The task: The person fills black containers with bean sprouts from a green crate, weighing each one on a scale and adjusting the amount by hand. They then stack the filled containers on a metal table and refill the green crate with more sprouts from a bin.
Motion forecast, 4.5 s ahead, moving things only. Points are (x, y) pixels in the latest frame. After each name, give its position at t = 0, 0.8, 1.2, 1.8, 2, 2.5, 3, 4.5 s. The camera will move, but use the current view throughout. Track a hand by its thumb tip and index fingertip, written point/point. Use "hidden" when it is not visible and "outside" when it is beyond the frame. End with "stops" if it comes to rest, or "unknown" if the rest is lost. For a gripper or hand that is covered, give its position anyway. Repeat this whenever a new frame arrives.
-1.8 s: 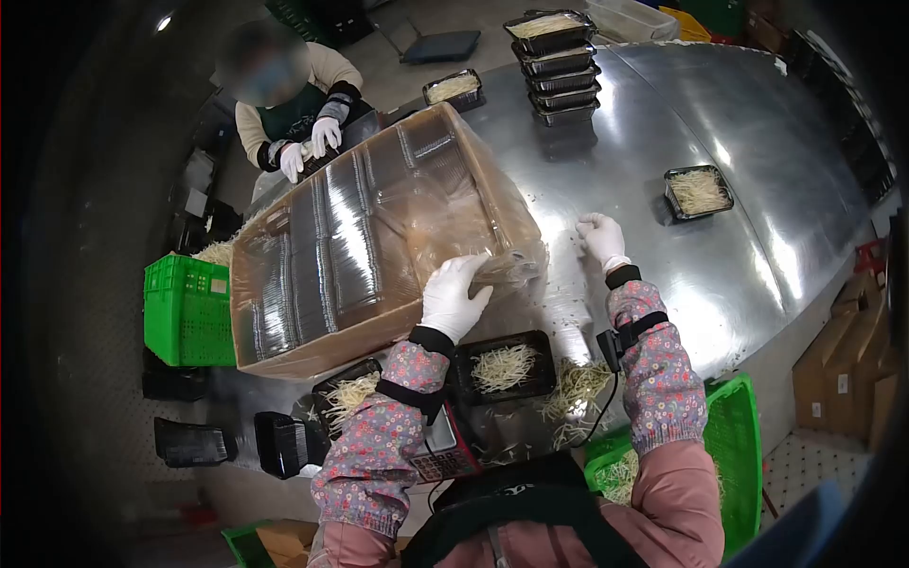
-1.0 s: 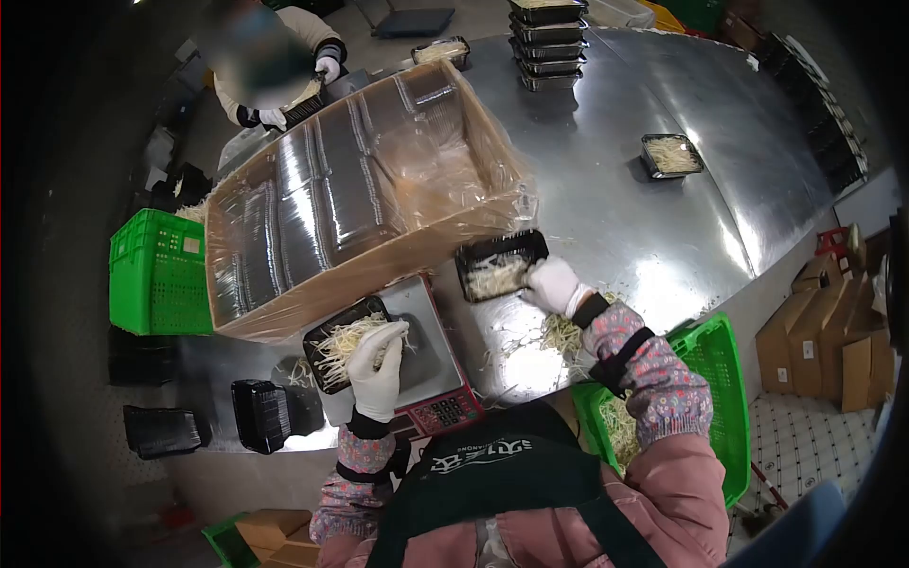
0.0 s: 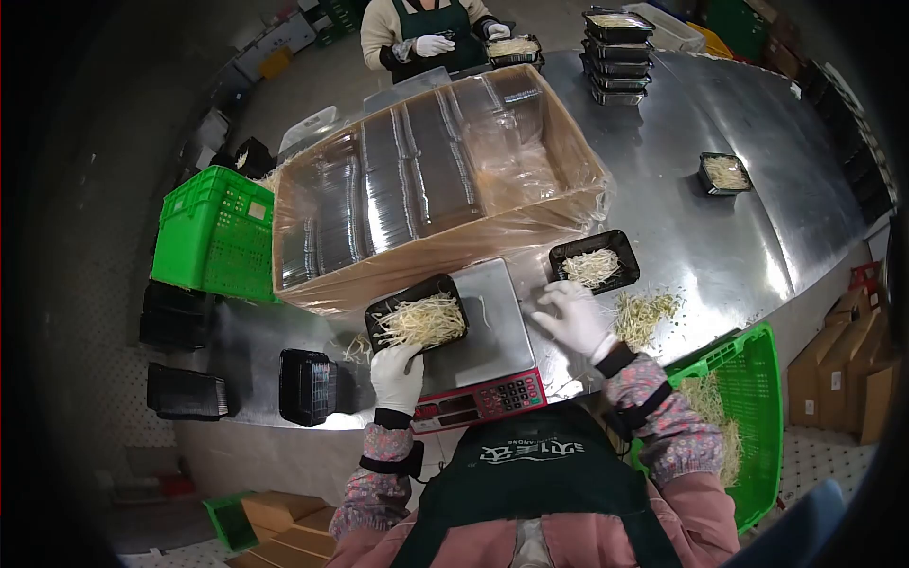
black tray of bean sprouts: (416, 319) (431, 336) stops
pile of greenish sprout scraps: (642, 315) (642, 315) (646, 315) (666, 302) (674, 305) (656, 304) stops
left hand: (419, 356)/(417, 349) (452, 374)/(441, 347) (589, 405)/(607, 345) (658, 308)/(665, 295) (665, 319)/(679, 305) (635, 332)/(648, 302) (645, 316)/(646, 315) (624, 336)/(629, 327)
right hand: (536, 316)/(546, 304) (674, 302)/(693, 289) (614, 356)/(638, 298) (679, 312)/(677, 311) (678, 323)/(681, 317) (661, 330)/(677, 310) (671, 322)/(674, 318) (656, 323)/(659, 320)

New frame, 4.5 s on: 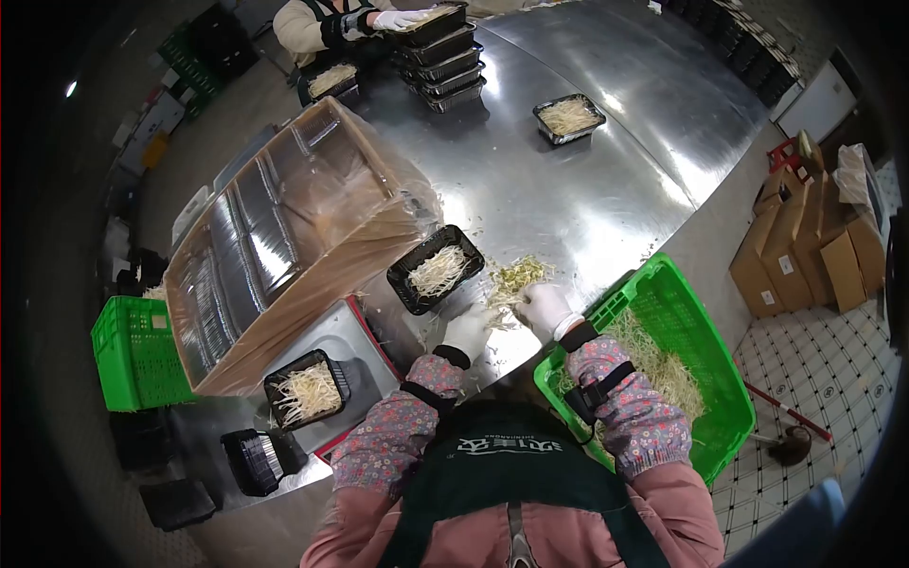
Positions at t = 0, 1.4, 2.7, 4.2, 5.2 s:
green crate of bean sprouts: (643, 373) (643, 373) (643, 373) (643, 373) (624, 395)
pile of greenish sprout scraps: (517, 278) (509, 293) (548, 281) (674, 234) hidden
left hand: (490, 328)/(493, 317) (467, 349)/(450, 321) (518, 241)/(503, 218) (647, 247)/(649, 239) (525, 352)/(510, 287)
right hand: (519, 304)/(522, 299) (509, 258)/(506, 237) (668, 353)/(668, 343) (665, 418)/(668, 411) (669, 510)/(681, 514)

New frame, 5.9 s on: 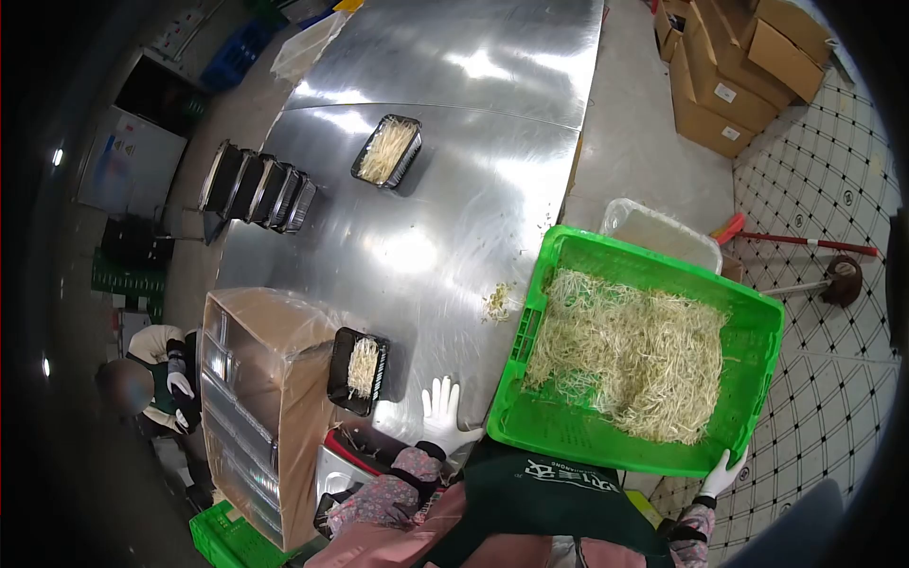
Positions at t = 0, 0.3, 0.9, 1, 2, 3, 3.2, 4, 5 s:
left hand: (479, 431)/(456, 383) (508, 353)/(483, 303) (561, 192)/(538, 167) (549, 187)/(573, 192) (479, 361)/(480, 346) (487, 362)/(490, 344) (492, 360)/(492, 346) stops
right hand: (729, 451)/(747, 444) (729, 453)/(746, 445) (728, 457)/(746, 449) (729, 455)/(745, 448) (553, 338)/(586, 308) (550, 365)/(546, 339) (556, 361)/(550, 352) (572, 376)/(583, 338) (576, 339)/(573, 327)

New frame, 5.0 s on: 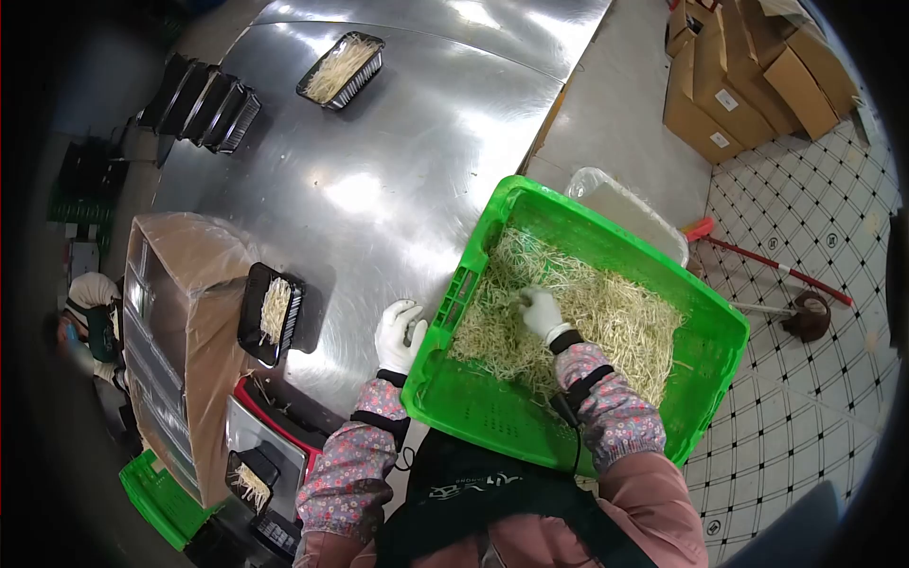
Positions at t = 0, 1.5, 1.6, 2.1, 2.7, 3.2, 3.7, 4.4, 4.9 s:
black tray of bean sprouts: (270, 314) (283, 328) (297, 340) (268, 345) (266, 336) (280, 327) stops
handful of bean sprouts: (521, 300) (243, 335) (237, 370) (278, 336) hidden hidden hidden hidden hidden
left hand: (421, 322)/(418, 309) (289, 352)/(304, 351) (300, 361)/(312, 360) (277, 370)/(293, 360) (288, 321)/(290, 309) (310, 330)/(307, 322) (247, 349)/(233, 333) (300, 404)/(299, 392) (316, 407)/(316, 397)
right hand: (517, 310)/(515, 296) (264, 342)/(238, 327) (253, 365)/(230, 358) (294, 347)/(277, 327) (619, 369)/(622, 345) (664, 410)/(668, 395) (539, 341)/(552, 301) (491, 339)/(498, 313) (525, 333)/(528, 320)

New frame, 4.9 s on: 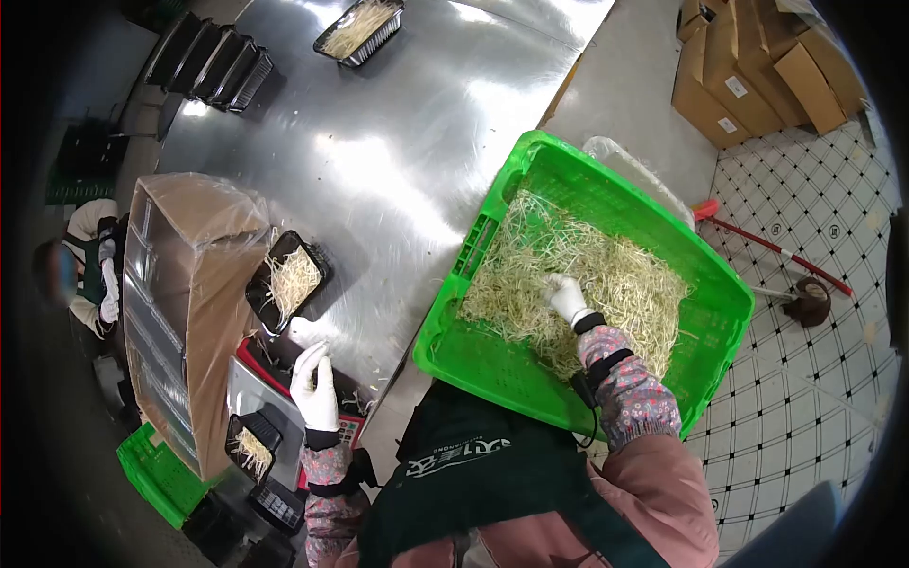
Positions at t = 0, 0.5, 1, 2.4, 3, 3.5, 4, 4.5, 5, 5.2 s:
handful of bean sprouts: (551, 285) (542, 268) (541, 273) (274, 301) hidden hidden hidden hidden hidden hidden
left hand: (324, 362)/(324, 351) (328, 371)/(327, 360) (324, 365)/(324, 354) (290, 330)/(281, 321) (287, 331)/(266, 309) (305, 364)/(285, 339) (337, 356)/(327, 332) (339, 362)/(331, 341) (344, 358)/(338, 338) (340, 350)/(338, 330)
right hand: (535, 293)/(538, 281) (538, 284)/(543, 267) (534, 278)/(536, 272) (285, 303)/(277, 293) (544, 270)/(560, 252) (497, 317)/(487, 297) (540, 276)/(540, 260) (540, 252)/(553, 231) (553, 314)/(541, 301) (549, 274)/(548, 259)

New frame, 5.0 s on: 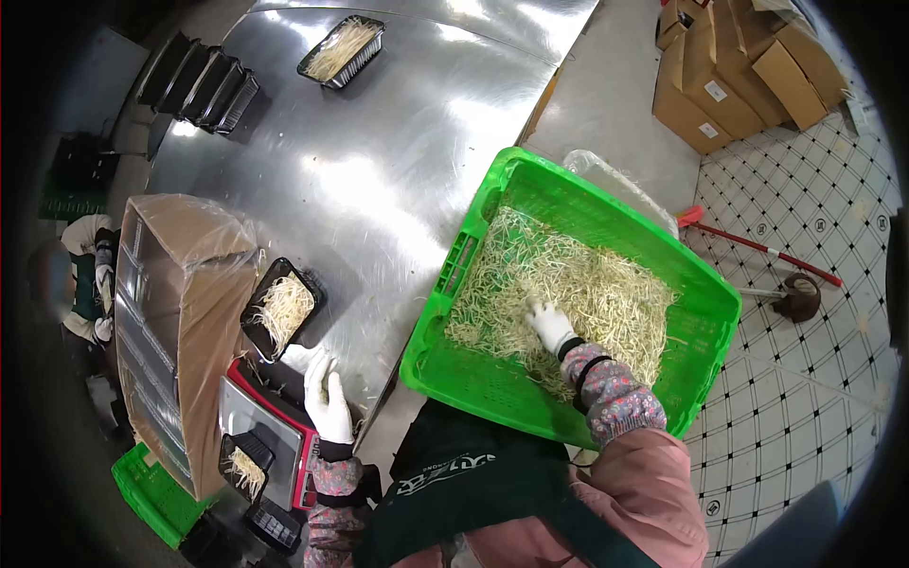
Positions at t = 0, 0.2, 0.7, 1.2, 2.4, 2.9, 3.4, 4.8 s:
left hand: (332, 376)/(326, 356) (328, 369)/(325, 349) (356, 337)/(360, 311) (626, 345)/(637, 305) (591, 364)/(596, 314) (604, 390)/(594, 345) (600, 395)/(602, 341) (526, 320)/(518, 270)
right hand: (539, 328)/(527, 315) (533, 288)/(531, 273) (541, 314)/(544, 275) (672, 330)/(684, 311) (611, 330)/(617, 319) (621, 351)/(628, 334) (629, 384)/(623, 347) (559, 312)/(559, 263)

